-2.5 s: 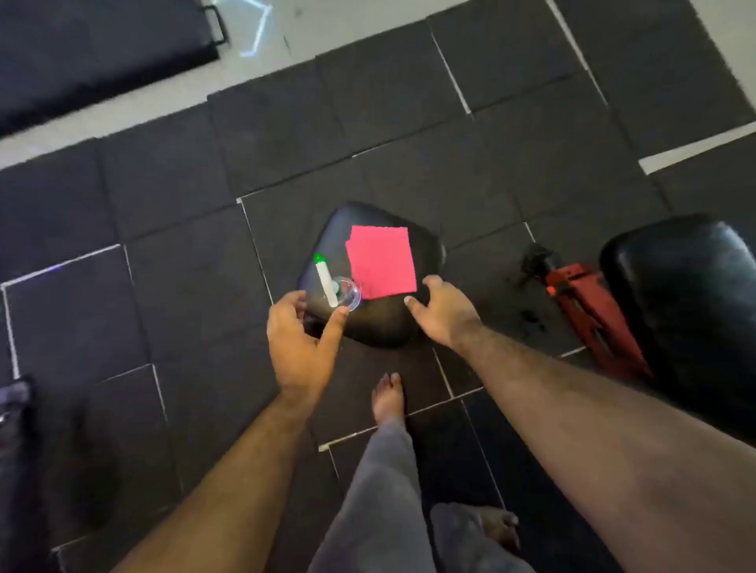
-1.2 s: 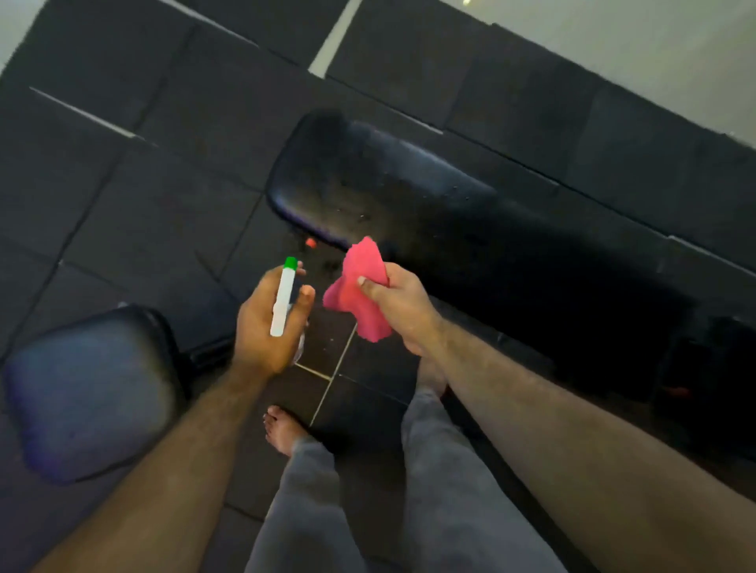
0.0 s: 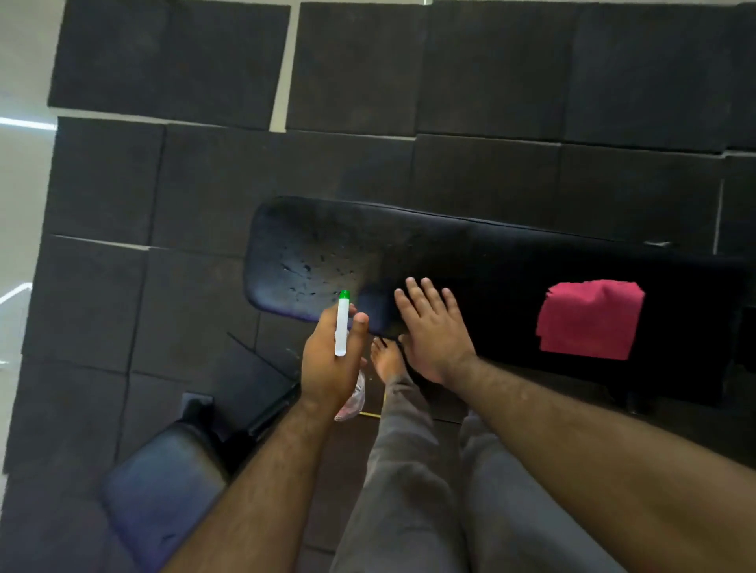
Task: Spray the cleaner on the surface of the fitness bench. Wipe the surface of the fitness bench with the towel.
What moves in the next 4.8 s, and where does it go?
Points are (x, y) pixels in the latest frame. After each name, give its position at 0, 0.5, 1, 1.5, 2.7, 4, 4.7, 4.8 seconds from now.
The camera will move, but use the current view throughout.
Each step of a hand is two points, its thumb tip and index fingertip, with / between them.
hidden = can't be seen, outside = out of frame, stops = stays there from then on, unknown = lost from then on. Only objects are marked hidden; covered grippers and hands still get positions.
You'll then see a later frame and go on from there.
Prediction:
clear spray bottle with white and green trigger: (347, 364) (275, 367) (273, 306) (298, 375) (404, 344) (587, 278) (600, 285) (600, 285)
pink towel: (591, 319) (591, 319) (591, 319) (591, 319) (591, 319) (601, 410) (426, 345) (390, 338)
left hand: (359, 310)/(357, 313) (282, 297)/(282, 319) (280, 235)/(281, 262) (328, 308)/(316, 329) (458, 293)/(436, 315) (671, 290)/(640, 229) (418, 371)/(432, 346) (385, 358)/(400, 323)
right hand: (400, 334)/(400, 286) (356, 310)/(347, 274) (357, 311)/(348, 273) (378, 327)/(365, 290) (485, 359)/(469, 317) (611, 423)/(630, 381) (434, 337)/(425, 264) (385, 328)/(389, 256)

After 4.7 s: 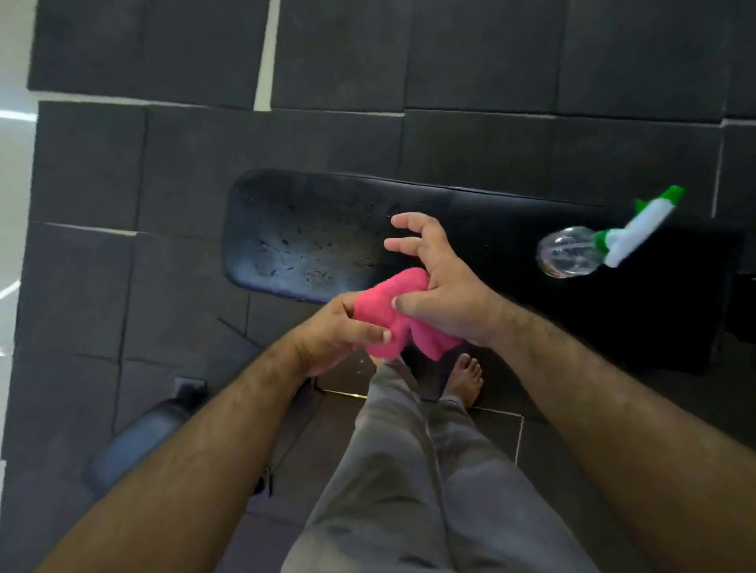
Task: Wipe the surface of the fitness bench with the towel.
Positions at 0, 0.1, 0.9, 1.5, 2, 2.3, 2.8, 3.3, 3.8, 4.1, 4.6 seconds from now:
pink towel: (399, 313) (362, 307) (276, 257) (277, 238) (267, 200) (309, 251) (336, 225) (358, 210) (374, 215) (456, 272) (455, 227)
left hand: (390, 339)/(407, 315) (356, 326)/(374, 292) (271, 257)/(268, 241) (313, 238)/(278, 208) (299, 183)/(265, 168) (329, 283)/(332, 237) (361, 247)/(359, 210) (400, 204)/(373, 176) (409, 223)/(391, 182) (477, 315)/(486, 272) (487, 250)/(477, 200)
right hand: (405, 303)/(394, 226) (355, 295)/(358, 220) (334, 281)/(331, 234) (333, 275)/(331, 235) (365, 260)/(378, 224) (375, 261)/(388, 228) (401, 277)/(423, 245) (423, 300)/(444, 267) (454, 322)/(479, 286) (477, 331)/(509, 302) (484, 334)/(509, 304)

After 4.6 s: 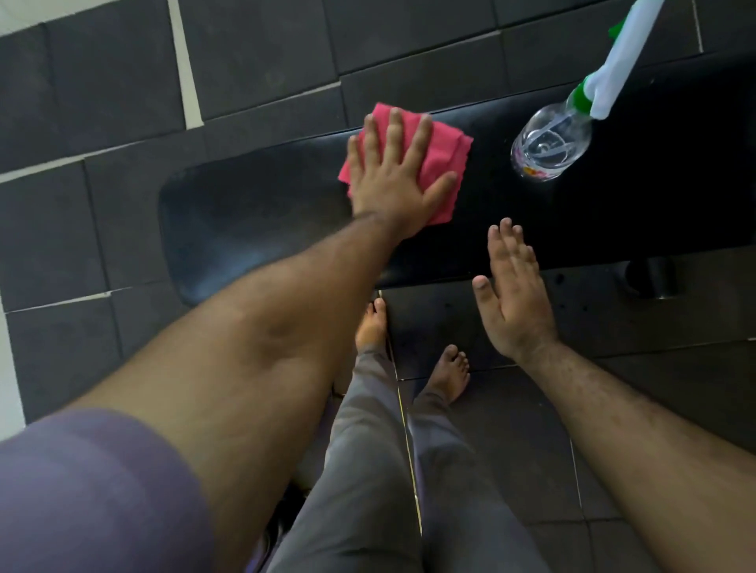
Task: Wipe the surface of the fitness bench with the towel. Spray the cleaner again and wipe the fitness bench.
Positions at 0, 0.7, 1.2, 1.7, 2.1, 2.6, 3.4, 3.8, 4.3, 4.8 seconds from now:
clear spray bottle with white and green trigger: (567, 123) (567, 123) (567, 123) (567, 123) (591, 173) (562, 347) (703, 253) (695, 269) (622, 241) (596, 199)
pink towel: (408, 162) (449, 165) (397, 201) (422, 229) (399, 219) stops
left hand: (451, 176)/(423, 121) (500, 194)/(481, 132) (410, 222)/(403, 169) (429, 276)/(445, 208) (519, 208)/(505, 147) (507, 215)/(494, 154) (501, 217)/(491, 153) (501, 217)/(490, 155) (502, 218)/(491, 156) (507, 207)/(487, 156)
right hand: (475, 272)/(497, 231) (514, 270)/(544, 230) (513, 272)/(548, 231) (525, 151)/(630, 101) (584, 166)/(622, 84) (558, 273)/(562, 282) (706, 186)/(711, 182) (657, 208)/(653, 201) (594, 174)/(598, 163) (610, 130)/(611, 124)

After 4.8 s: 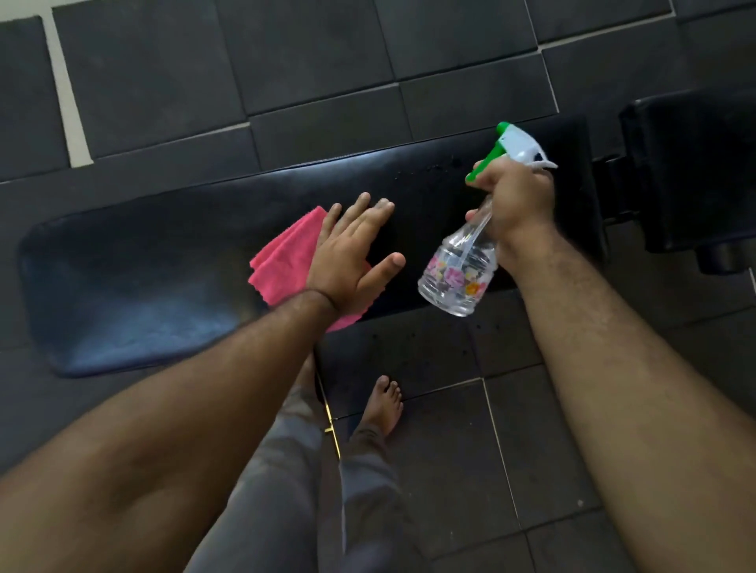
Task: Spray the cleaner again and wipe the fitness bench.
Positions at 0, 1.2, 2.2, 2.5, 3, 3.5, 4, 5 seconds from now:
clear spray bottle with white and green trigger: (474, 240) (185, 193) stops
pink towel: (301, 265) (335, 266) (552, 218) (539, 235) (559, 170) (538, 199) (442, 254) (480, 166)
left hand: (399, 250)/(380, 202) (248, 227)/(165, 203) (368, 252)/(338, 193) stops
right hand: (475, 183)/(476, 177) (297, 284)/(323, 233) (545, 200)/(586, 192) (517, 226)/(565, 222) (562, 145)/(601, 138) (515, 179)/(554, 156) (411, 271)/(428, 229) (436, 147)/(474, 127)

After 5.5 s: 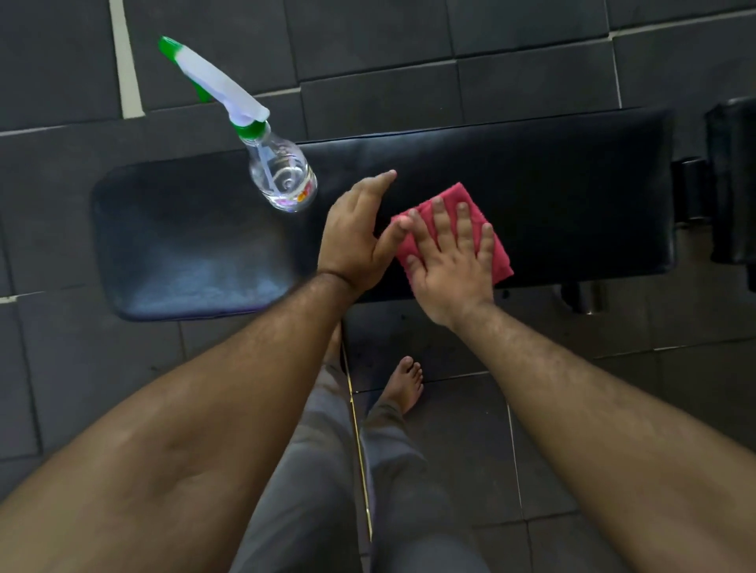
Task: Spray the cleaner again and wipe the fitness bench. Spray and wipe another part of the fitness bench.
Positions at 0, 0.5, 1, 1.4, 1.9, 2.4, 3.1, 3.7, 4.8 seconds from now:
clear spray bottle with white and green trigger: (269, 154) (269, 154) (391, 164) (641, 169) (701, 157) outside outside (747, 190) (483, 39)
pink towel: (454, 239) (448, 229) (453, 240) (453, 240) (453, 240) (453, 240) (453, 240) (453, 240) (435, 234)
left hand: (408, 211)/(385, 179) (311, 131)/(176, 107) (464, 104)/(448, 119) outside/(743, 139) outside outside outside outside outside
right hand: (410, 253)/(419, 210) (396, 254)/(426, 217) (443, 248)/(454, 214) (727, 230)/outside outside outside outside outside (481, 208)/(506, 199)

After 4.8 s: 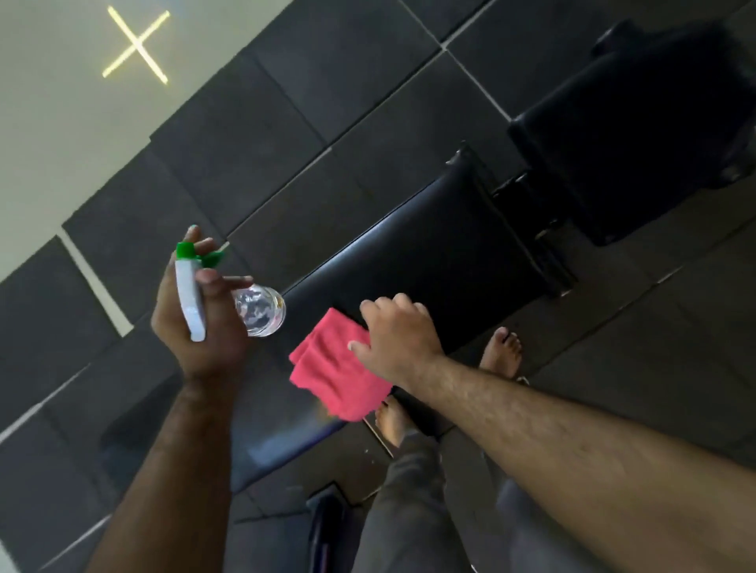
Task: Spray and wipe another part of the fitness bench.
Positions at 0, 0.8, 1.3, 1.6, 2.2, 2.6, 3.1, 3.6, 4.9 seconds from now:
clear spray bottle with white and green trigger: (234, 301) (227, 380) (227, 380) hidden hidden hidden hidden hidden hidden
pink towel: (339, 365) (334, 362) (508, 240) (643, 168) (705, 91) (622, 193) (720, 69) (702, 111) (620, 185)
left hand: (196, 266)/(200, 245) (286, 389)/(262, 416) (478, 255)/(447, 253) (570, 206)/(558, 172) (585, 208)/(575, 151) (575, 213)/(566, 157) (575, 221)/(568, 156) (569, 210)/(568, 155) (566, 148)/(545, 107)
right hand: (349, 344)/(370, 319) (325, 355)/(326, 342) (521, 225)/(524, 204) (587, 213)/(605, 168) (682, 86)/(727, 54) (598, 189)/(643, 165) (720, 65)/(755, 40) (668, 100)/(700, 68) (594, 207)/(600, 166)

